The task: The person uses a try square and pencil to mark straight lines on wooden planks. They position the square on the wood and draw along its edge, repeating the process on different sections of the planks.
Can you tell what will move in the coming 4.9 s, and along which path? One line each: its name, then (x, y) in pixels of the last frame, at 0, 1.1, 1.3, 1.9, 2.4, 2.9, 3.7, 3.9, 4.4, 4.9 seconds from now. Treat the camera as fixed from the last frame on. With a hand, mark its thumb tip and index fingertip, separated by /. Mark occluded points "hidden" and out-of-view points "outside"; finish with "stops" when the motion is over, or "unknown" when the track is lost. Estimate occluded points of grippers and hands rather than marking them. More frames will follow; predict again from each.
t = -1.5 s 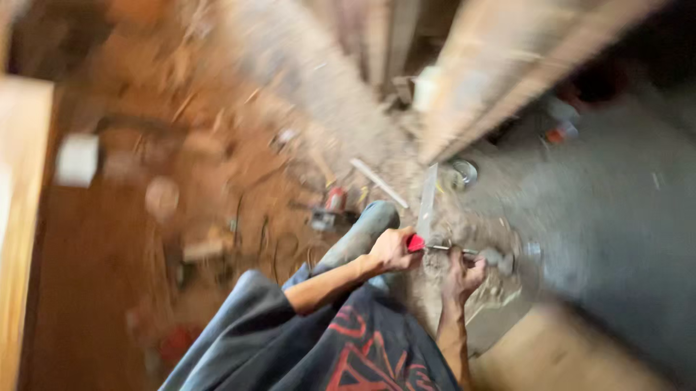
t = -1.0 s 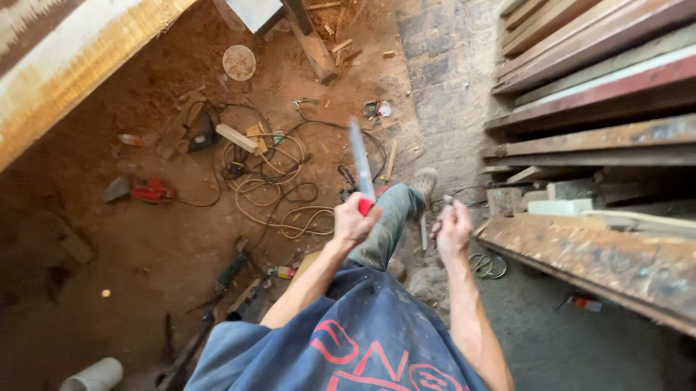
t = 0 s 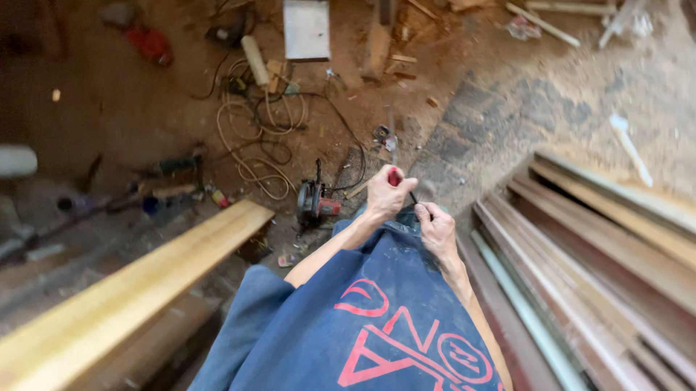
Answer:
try square with red handle: (393, 157) (239, 227) (202, 212) outside outside outside outside (486, 58) outside outside
dark pencil: (415, 201) (294, 219) (249, 178) (270, 86) outside outside (442, 88) (466, 120) (343, 21) (372, 25)
left hand: (414, 179)/(401, 182) (275, 223)/(276, 231) (248, 205)/(246, 217) (202, 27)/(190, 16) outside outside outside outside (328, 12)/outside (323, 35)/outside
right hand: (419, 205)/(417, 205) (297, 218)/(308, 223) (253, 183)/(265, 190) (188, 22)/(199, 23) outside outside (381, 22)/(379, 29) (467, 87)/(469, 97) (330, 23)/(323, 24) (349, 20)/(348, 24)

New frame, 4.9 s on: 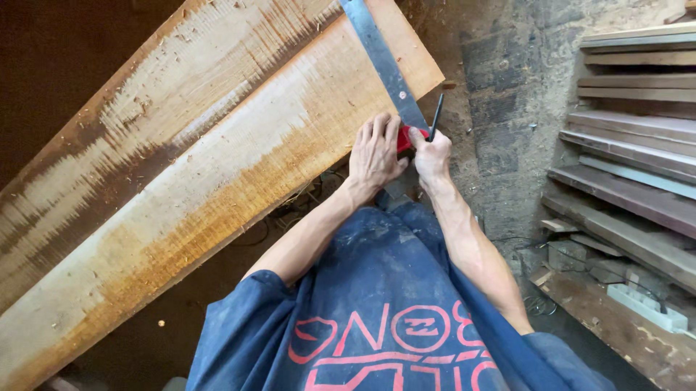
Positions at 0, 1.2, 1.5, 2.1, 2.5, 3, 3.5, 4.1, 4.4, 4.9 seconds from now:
try square with red handle: (395, 81) (381, 65) (378, 65) (388, 74) (385, 68) (378, 57) (369, 53) (374, 54) stops
dark pencil: (436, 117) (435, 107) (435, 107) (460, 100) (468, 101) (439, 86) (387, 10) (394, 26) outside (440, 49)
left hand: (403, 162)/(395, 121) (391, 151)/(400, 98) (393, 150)/(396, 94) (393, 147)/(393, 88) (395, 147)/(394, 87) stops
right hand: (411, 131)/(409, 132) (410, 113)/(412, 117) (411, 112)/(412, 117) (449, 102)/(438, 107) (467, 96)/(448, 102) (421, 79)/(422, 72) (370, 2)/outside (377, 19)/(375, 18) outside (423, 59)/(424, 65)

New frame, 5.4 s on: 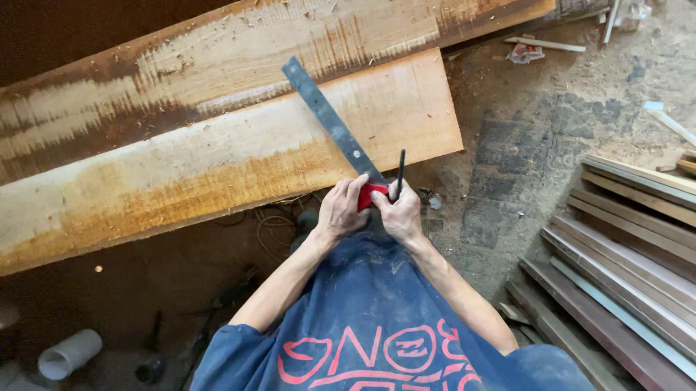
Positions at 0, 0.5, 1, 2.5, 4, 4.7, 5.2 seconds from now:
try square with red handle: (343, 136) (269, 148) (183, 173) (185, 179) (144, 207) (84, 204) (86, 207)
dark pencil: (400, 175) (329, 180) (236, 215) (228, 222) (197, 231) (132, 239) (132, 245)
left hand: (366, 209)/(365, 176) (297, 218)/(287, 190) (188, 252)/(193, 210) (180, 231)/(180, 193) (164, 278)/(136, 254) (96, 278)/(85, 241) (82, 270)/(84, 238)
right hand: (374, 193)/(392, 200) (306, 198)/(321, 205) (215, 224)/(224, 231) (208, 230)/(215, 237) (192, 246)/(201, 248) (120, 257)/(126, 261) (115, 251)/(120, 261)

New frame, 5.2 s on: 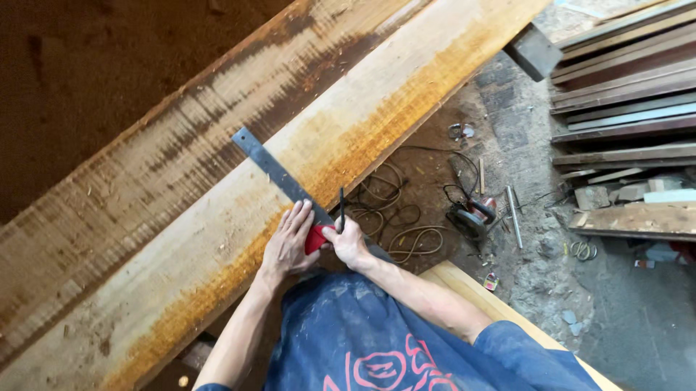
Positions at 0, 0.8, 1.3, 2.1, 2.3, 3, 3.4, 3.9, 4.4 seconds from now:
dark pencil: (341, 210) (348, 202) (326, 165) (315, 154) (292, 131) (263, 126) (295, 143) (298, 151) (331, 202)
left hand: (315, 252)/(309, 212) (316, 254)/(301, 202) (306, 226)/(297, 196) (300, 189)/(257, 149) (301, 190)/(258, 147) (300, 192)/(257, 149) (297, 192)/(258, 149) (298, 189)/(256, 146) (296, 187)/(256, 156)
right hand: (324, 229)/(337, 231) (332, 220)/(344, 222) (314, 194)/(323, 191) (311, 165)/(317, 178) (276, 135)/(276, 136) (258, 129)/(264, 135) (281, 145)/(277, 143) (284, 153)/(281, 157) (323, 227)/(335, 228)

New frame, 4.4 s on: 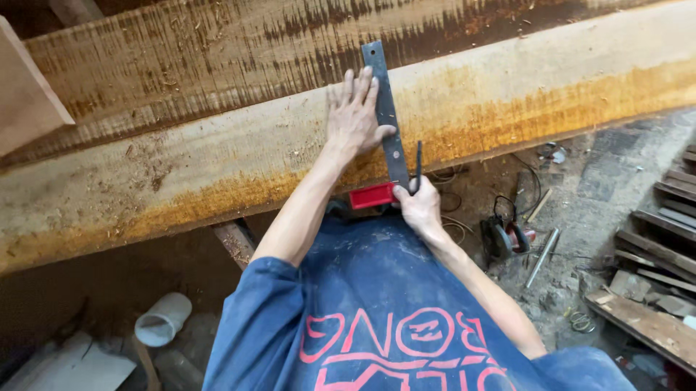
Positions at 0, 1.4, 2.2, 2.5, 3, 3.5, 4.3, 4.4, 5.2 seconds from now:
try square with red handle: (388, 125) (210, 248) (7, 254) outside outside (2, 217) stops
dark pencil: (419, 167) (273, 231) (72, 206) outside (22, 204) (89, 260) (89, 250) (91, 258) (94, 259)
short wooden offcut board: (24, 92) (24, 92) (24, 92) (41, 111) hidden hidden hidden hidden hidden
left hand: (393, 133)/(373, 78) (264, 278)/(258, 275) (77, 287)/(63, 287) (29, 260)/(14, 258) (40, 262)/(17, 248) (43, 276)/(29, 255) (23, 286)/(23, 247) (24, 292)/(25, 252) (35, 281)/(23, 253)
right hand: (396, 187)/(408, 194) (272, 259)/(289, 253) (70, 228)/(84, 225) outside (114, 97)/(123, 97) (68, 267)/(79, 274) (67, 261)/(75, 268) (69, 268)/(77, 276) (73, 263)/(76, 277)

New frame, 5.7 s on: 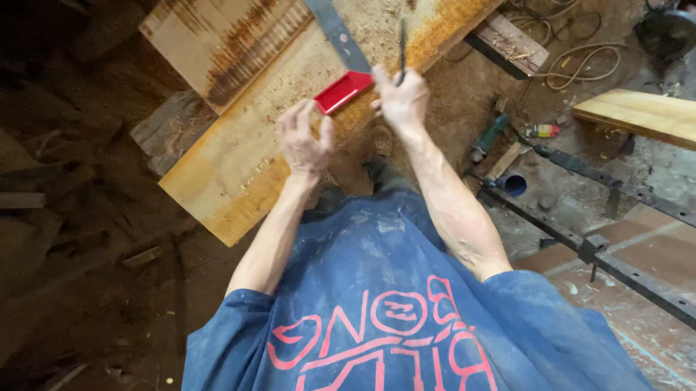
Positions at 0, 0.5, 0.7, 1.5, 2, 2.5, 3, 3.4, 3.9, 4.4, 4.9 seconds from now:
try square with red handle: (346, 46) (348, 40) (348, 40) (309, 111) (296, 133) (278, 129) (283, 135) (288, 138) (287, 139) (293, 143) (286, 137)
dark pencil: (401, 52) (533, 62) (533, 60) (380, 136) (354, 162) (346, 167) (345, 166) (342, 167) (343, 169) (352, 164) (338, 127)
left hand: (327, 119)/(311, 101) (312, 105)/(299, 97) (329, 108)/(313, 93) (339, 180)/(324, 161) (322, 201)/(310, 174) (309, 202)/(309, 164) (308, 204)/(304, 162) (302, 171)/(283, 137) (269, 127)/(248, 98) (279, 126)/(247, 91) (290, 133)/(247, 92)
right hand: (385, 71)/(397, 90) (505, 58)/(497, 72) (510, 47)/(507, 63) (355, 159)/(371, 159) (330, 180)/(339, 177) (321, 185)/(329, 184) (321, 188)/(324, 182) (318, 188)/(321, 183) (318, 191)/(320, 187) (340, 180)/(345, 187) (312, 129)/(316, 127)

